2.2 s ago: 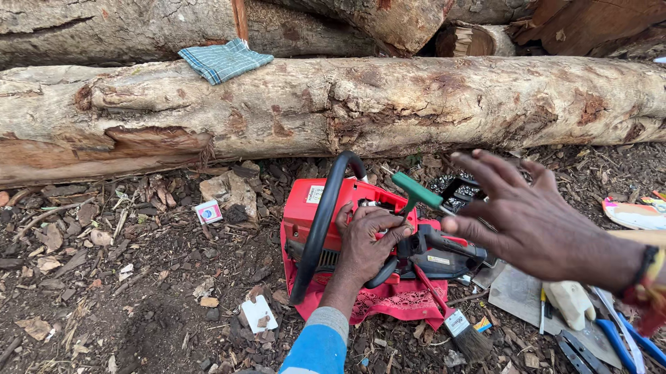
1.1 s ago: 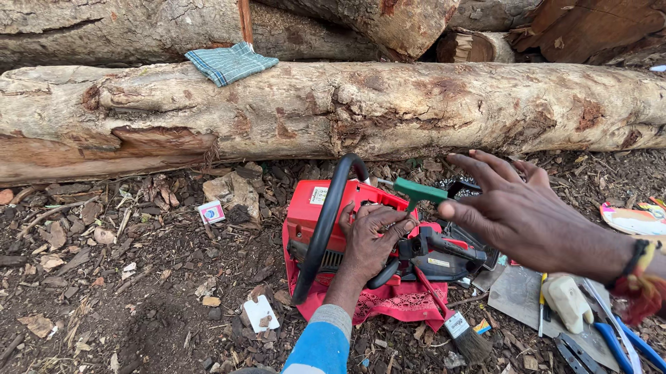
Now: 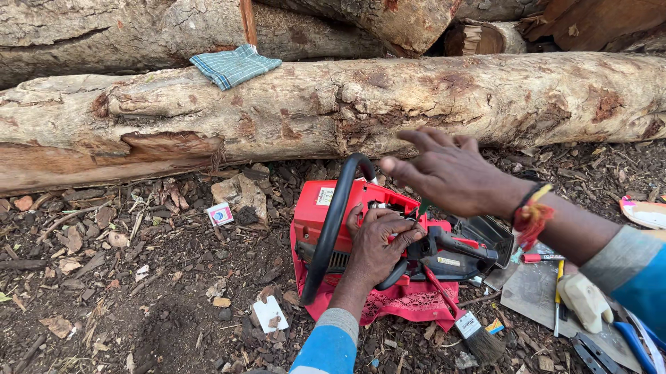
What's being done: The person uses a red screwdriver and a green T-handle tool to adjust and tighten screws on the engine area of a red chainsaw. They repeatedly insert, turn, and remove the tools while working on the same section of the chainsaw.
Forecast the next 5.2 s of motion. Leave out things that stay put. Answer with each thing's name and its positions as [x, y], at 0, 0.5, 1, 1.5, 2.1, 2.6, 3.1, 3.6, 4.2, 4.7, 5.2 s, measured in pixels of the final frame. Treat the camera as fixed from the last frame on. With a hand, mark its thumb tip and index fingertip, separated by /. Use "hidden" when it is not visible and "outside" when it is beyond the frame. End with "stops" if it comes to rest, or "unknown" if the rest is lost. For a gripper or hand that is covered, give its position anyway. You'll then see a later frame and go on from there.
green T-handle wrench: [424, 207] [426, 195] [430, 194] [422, 198] [413, 204] [432, 198] [428, 195] [429, 194] [431, 196] [428, 201] [424, 202]
right hand: [395, 169]/[402, 185] [462, 190]/[465, 198] [460, 242]/[462, 232] [405, 241]/[405, 236] [394, 219]/[394, 199] [457, 206]/[449, 200] [460, 198]/[453, 210] [439, 232]/[446, 227] [440, 235]/[457, 230] [466, 187]/[452, 176] [411, 227]/[418, 219]

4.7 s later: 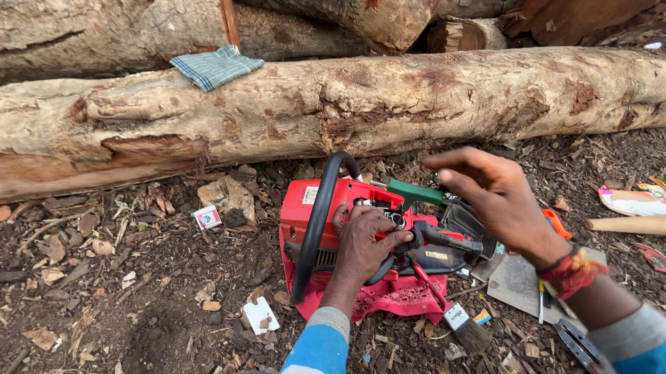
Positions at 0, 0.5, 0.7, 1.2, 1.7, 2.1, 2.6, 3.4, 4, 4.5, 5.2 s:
green T-handle wrench: [412, 196] [410, 197] [410, 196] [413, 199] [396, 197] [408, 194] [595, 189] [509, 202] [314, 146] [306, 165] [285, 178]
left hand: [413, 241]/[397, 233] [404, 240]/[397, 229] [404, 248]/[396, 231] [399, 240]/[383, 231] [380, 254]/[383, 228] [387, 252]/[383, 239] [440, 237]/[431, 231] [447, 234]/[443, 230] [309, 207]/[303, 198] [313, 212]/[310, 205] [310, 218]/[304, 200]
right hand: [448, 181]/[434, 171] [397, 222]/[403, 214] [395, 219]/[407, 205] [395, 227]/[400, 204] [391, 229]/[395, 220] [397, 223]/[399, 213] [538, 204]/[535, 204] [476, 228]/[465, 210] [305, 160]/[330, 162] [297, 176]/[307, 173] [257, 194]/[295, 189]

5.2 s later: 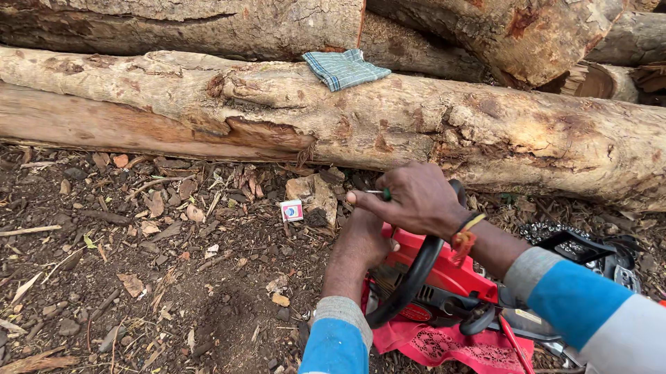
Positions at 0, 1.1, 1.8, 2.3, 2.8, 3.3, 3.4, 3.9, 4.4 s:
green T-handle wrench: [385, 194] [407, 196] [411, 202] [415, 197] [403, 201] [414, 188] [414, 198] [417, 202] [419, 206]
left hand: [397, 241]/[393, 220] [414, 232]/[407, 210] [410, 232]/[398, 223] [412, 234]/[406, 225] [404, 224]/[394, 222] [406, 237]/[399, 226] [406, 239]/[400, 225] [406, 245]/[399, 233] [407, 245]/[401, 235]
right hand: [360, 206]/[394, 208] [420, 229]/[398, 195] [424, 189]/[426, 189] [435, 212]/[433, 220] [398, 234]/[412, 239] [406, 216]/[399, 214] [422, 232]/[424, 232] [385, 202]/[387, 207] [405, 171]/[416, 191]

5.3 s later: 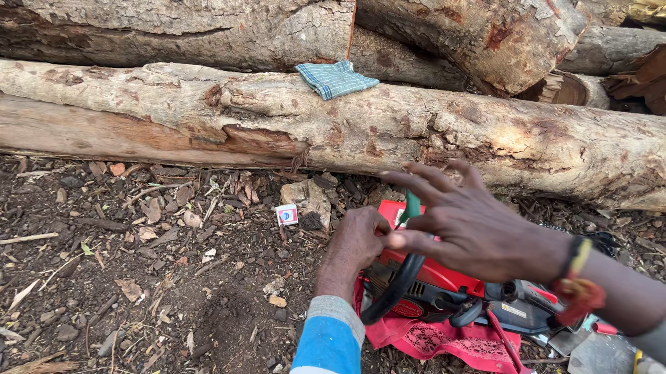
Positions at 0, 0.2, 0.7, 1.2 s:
right hand: [404, 241]/[410, 242] [432, 194]/[449, 213] [431, 233]/[444, 237] [390, 238]/[392, 237]

